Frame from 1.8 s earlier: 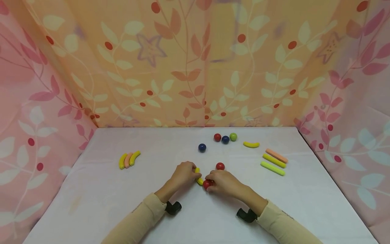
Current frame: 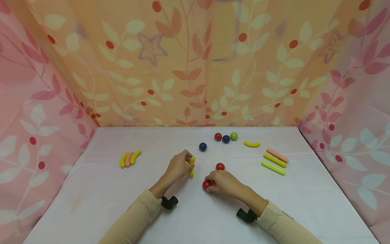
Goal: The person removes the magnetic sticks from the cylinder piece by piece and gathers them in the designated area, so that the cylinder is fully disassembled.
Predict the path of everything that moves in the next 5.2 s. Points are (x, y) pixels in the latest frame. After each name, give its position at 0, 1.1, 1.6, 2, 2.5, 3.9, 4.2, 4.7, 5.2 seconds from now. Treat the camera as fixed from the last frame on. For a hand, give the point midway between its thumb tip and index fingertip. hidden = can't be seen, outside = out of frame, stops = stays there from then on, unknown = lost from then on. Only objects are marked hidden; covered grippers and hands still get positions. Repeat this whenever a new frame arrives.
yellow curved magnetic stick: (192, 167) (154, 153) (141, 153) (141, 154) hidden (139, 157) stops
red magnetic ball: (207, 185) (207, 186) (207, 185) (207, 185) (207, 185) (206, 185) (202, 180) (199, 174) (197, 173)
red magnetic ball: (220, 167) (220, 167) (220, 167) (220, 167) (220, 167) (220, 168) (220, 169) (221, 173) (220, 176)
pink curved magnetic stick: hidden hidden hidden hidden hidden (217, 183) (213, 181) (210, 181) (208, 181)
left hand: (192, 164) (154, 150) (139, 152) (138, 153) (151, 151) (209, 186) (205, 182) (201, 176) (200, 175)
right hand: (205, 188) (204, 188) (204, 188) (204, 188) (208, 183) (217, 174) (217, 174) (214, 179) (213, 182)

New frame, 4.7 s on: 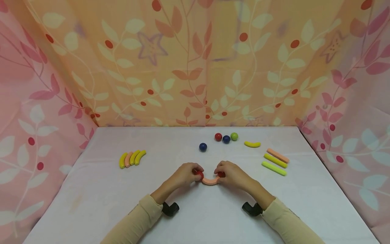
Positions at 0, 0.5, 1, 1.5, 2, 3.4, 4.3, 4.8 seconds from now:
red magnetic ball: (199, 175) (198, 174) (198, 174) (196, 173) (192, 168) (187, 138) stops
red magnetic ball: (221, 174) (220, 176) (220, 178) (220, 178) (220, 178) (221, 177) (220, 173) (210, 164)
left hand: (201, 176) (201, 176) (200, 176) (198, 172) (194, 169) (188, 137) (184, 135) (200, 149)
right hand: (215, 179) (214, 182) (213, 185) (212, 185) (214, 185) (216, 180) (219, 175) (215, 166)

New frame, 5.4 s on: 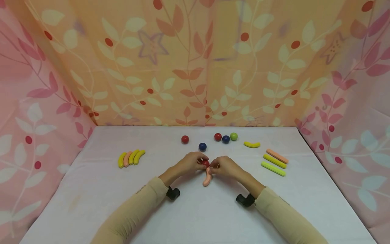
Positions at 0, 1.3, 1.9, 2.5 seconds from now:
red magnetic ball: (205, 163) (201, 164) (181, 148) (172, 137)
left hand: (207, 165) (202, 168) (184, 152) (173, 137)

